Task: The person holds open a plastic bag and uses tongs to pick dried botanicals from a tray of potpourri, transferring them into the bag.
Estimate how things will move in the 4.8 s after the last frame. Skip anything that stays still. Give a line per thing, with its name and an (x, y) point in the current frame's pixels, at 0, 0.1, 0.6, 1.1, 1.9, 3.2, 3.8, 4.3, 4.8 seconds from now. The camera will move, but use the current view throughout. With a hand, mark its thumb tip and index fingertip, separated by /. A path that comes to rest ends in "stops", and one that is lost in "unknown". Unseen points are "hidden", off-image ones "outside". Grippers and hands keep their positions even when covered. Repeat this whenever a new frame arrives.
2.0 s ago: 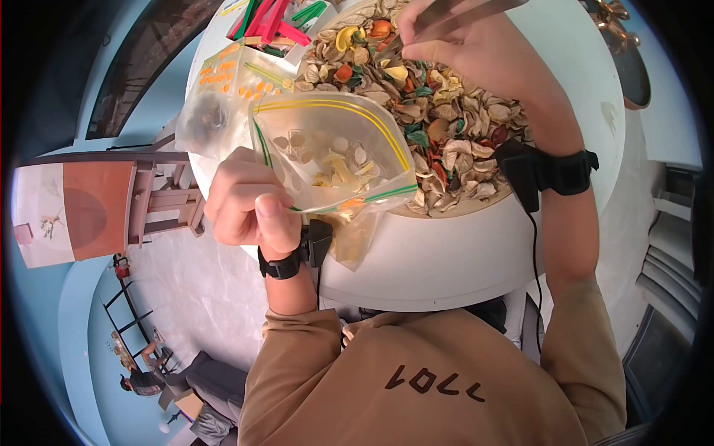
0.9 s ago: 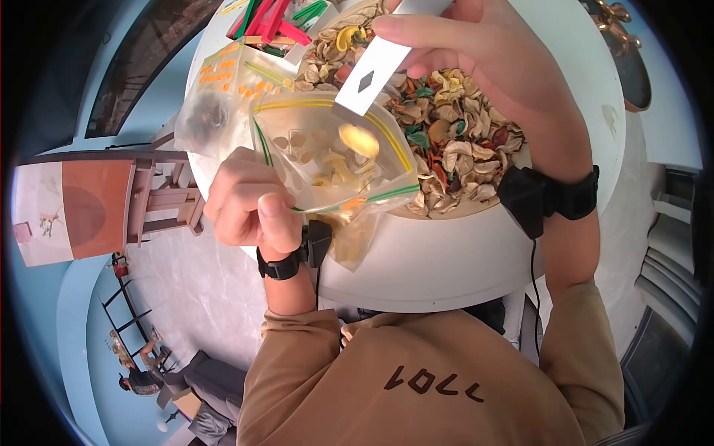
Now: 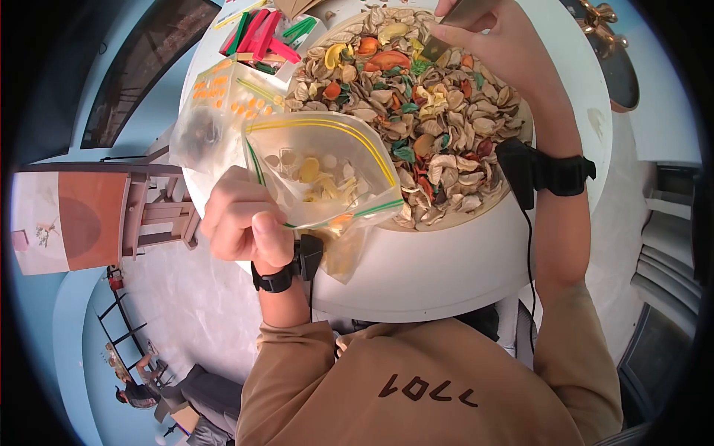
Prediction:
metal tongs: (464, 13) (465, 14) (468, 8) (406, 52) (465, 33) (468, 35) (473, 28) (430, 48) (476, 30)
cupped yellow dried petal: (417, 48) (417, 48) (409, 45) (347, 174) hidden (330, 172) stops
ragged pale yellow dried flower: (433, 104) (433, 104) (433, 104) (433, 104) (433, 104) (422, 95) (413, 82) (379, 130) (347, 178)
right hand: (440, 25)/(448, 11) (443, 24)/(448, 13) (449, 2)/outside (378, 81)/(382, 62) (443, 60)/(444, 37) (448, 84)/(444, 62) (449, 51)/(456, 27) (405, 87)/(416, 52) (457, 57)/(457, 31)

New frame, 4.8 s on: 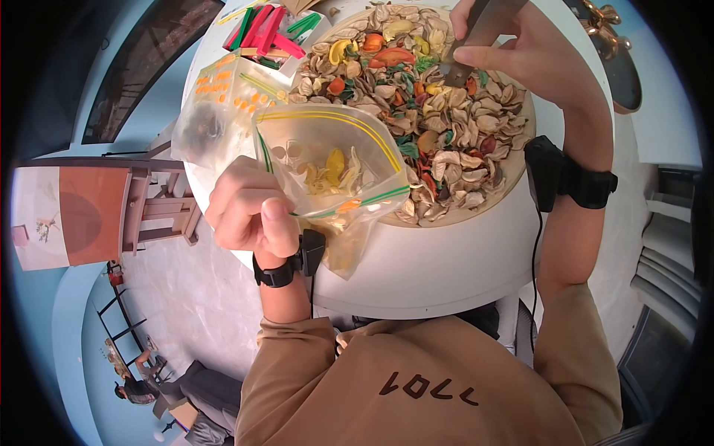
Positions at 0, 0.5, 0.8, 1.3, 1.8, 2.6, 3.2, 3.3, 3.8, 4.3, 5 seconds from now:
clear zip bag with yellow and green seal and white dots: (331, 169) (331, 169) (332, 169) (332, 169) (333, 167) (322, 166) (309, 164) (305, 164) (295, 162) (303, 154) (312, 150)
metal tongs: (482, 28) (488, 20) (483, 30) (493, 24) (439, 25) (428, 49) (394, 46) (405, 39) (474, 29) (498, 32) (477, 37)
cupped yellow dried petal: (334, 165) (334, 165) (335, 165) (334, 164) (332, 164) (320, 163) (302, 162) (297, 164) (287, 165) (293, 157) (306, 147)
small pale yellow dried flower: (435, 89) (435, 89) (435, 89) (435, 89) (353, 95) (348, 171) (336, 167) (332, 168) (324, 169) (329, 167) (339, 165)
left hand: (279, 192)/(281, 200) (278, 191)/(280, 199) (279, 192)/(281, 200) (280, 191)/(282, 199) (283, 189)/(283, 196) (291, 191)/(283, 198) (290, 194)/(278, 197) (289, 196)/(278, 199) (286, 197)/(277, 201) (288, 197)/(277, 201) (290, 208)/(279, 206)
right hand: (463, 54)/(463, 28) (467, 47)/(466, 29) (466, 66)/(464, 47) (466, 55)/(469, 35) (416, 40)/(430, 17) (396, 140)/(387, 96) (362, 77)/(367, 54) (372, 67)/(376, 40) (451, 60)/(446, 28) (465, 82)/(453, 50) (450, 81)/(444, 51)

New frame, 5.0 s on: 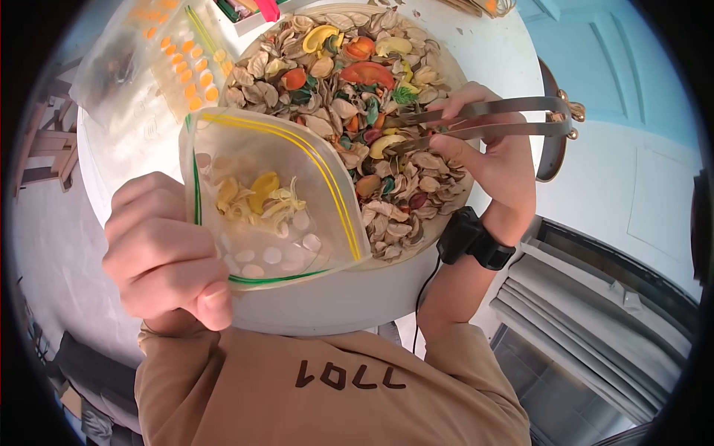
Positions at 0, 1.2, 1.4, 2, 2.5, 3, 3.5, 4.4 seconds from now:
metal tongs: (485, 123) (481, 118) (487, 115) (489, 119) (502, 118) (490, 112) (507, 147) (495, 133)
curled bright yellow dried pod: hidden (385, 139) (385, 136) (386, 134) (376, 113) (373, 110) (381, 152) (382, 141)
left hand: (247, 295)/(211, 261) (241, 283)/(218, 251) (241, 281)/(218, 250) (241, 274)/(218, 247) (248, 276)/(224, 249) (253, 269)/(221, 239) (246, 271)/(218, 239) (247, 257)/(219, 234)
right hand: (429, 143)/(443, 112) (440, 133)/(456, 105) (443, 128)/(456, 109) (440, 129)/(455, 114) (473, 116)/(496, 103) (443, 120)/(462, 100) (461, 160)/(483, 139) (437, 156)/(452, 125)

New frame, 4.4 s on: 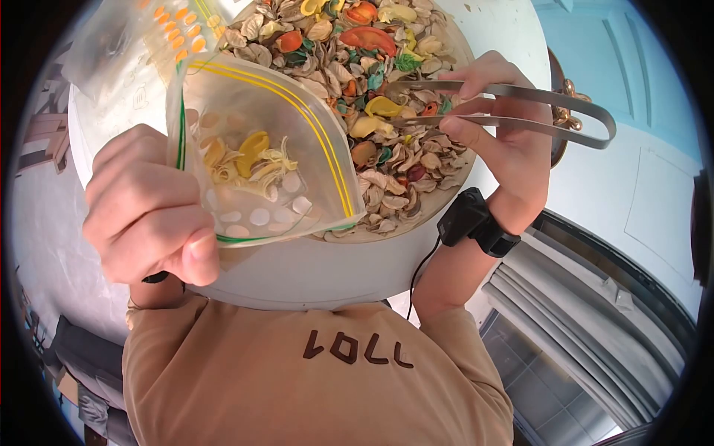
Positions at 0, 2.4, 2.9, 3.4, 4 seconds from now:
metal tongs: (508, 107) (491, 90) (497, 92) (495, 95) (526, 123)
broad pale yellow dried petal: (368, 126) (368, 126) (368, 126) (375, 106) (375, 120)
left hand: (227, 227)/(198, 202) (227, 231)/(202, 198) (227, 227)/(199, 198) (229, 217)/(202, 198) (232, 213)/(197, 197)
right hand: (443, 127)/(462, 94) (436, 105)/(453, 78) (442, 107)/(460, 78) (432, 106)/(447, 86) (503, 135)/(544, 118)

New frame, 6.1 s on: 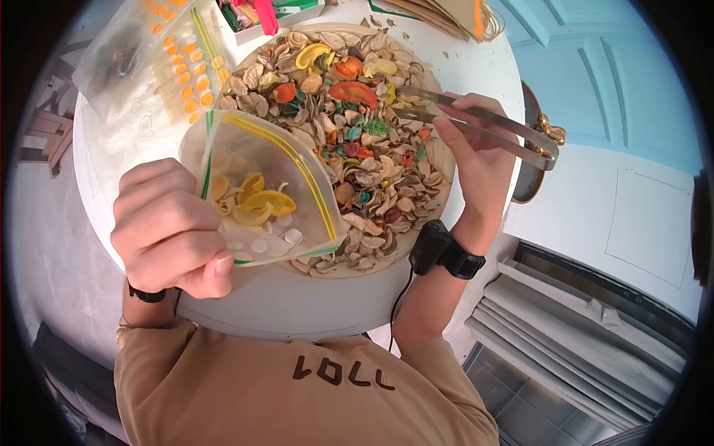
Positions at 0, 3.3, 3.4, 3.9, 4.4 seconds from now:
metal tongs: (480, 125) (492, 136) (493, 137) (508, 138) (454, 155)
wide bright yellow dried pod: (390, 96) (399, 110) (398, 111) (397, 114) (308, 185)
right hand: (436, 119)/(455, 102) (448, 124)/(466, 114) (446, 126)/(465, 116) (467, 130)/(491, 120) (411, 163)/(444, 132)

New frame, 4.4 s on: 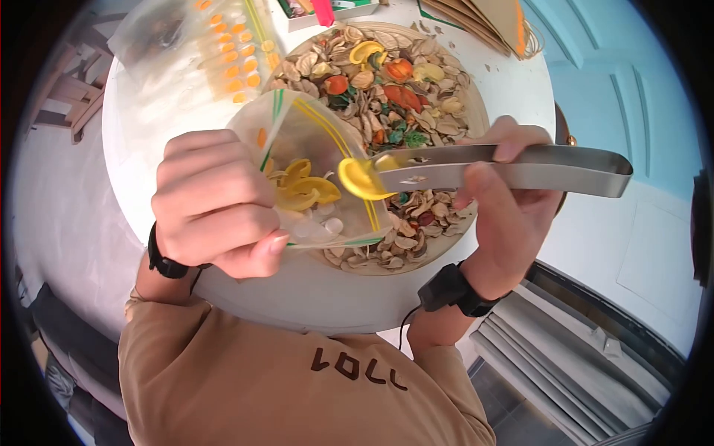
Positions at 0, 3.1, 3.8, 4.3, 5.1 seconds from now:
metal tongs: (504, 168) (514, 133) (472, 176) (485, 141) (460, 137)
wide bright yellow dried pod: (364, 178) (327, 164) stops
curved pale yellow dried petal: (428, 72) (424, 88) (322, 207) stops
right hand: (466, 170)/(496, 146) (486, 120)/(495, 113) (463, 192)/(463, 141) (440, 119)/(463, 86) (429, 134)/(452, 100)

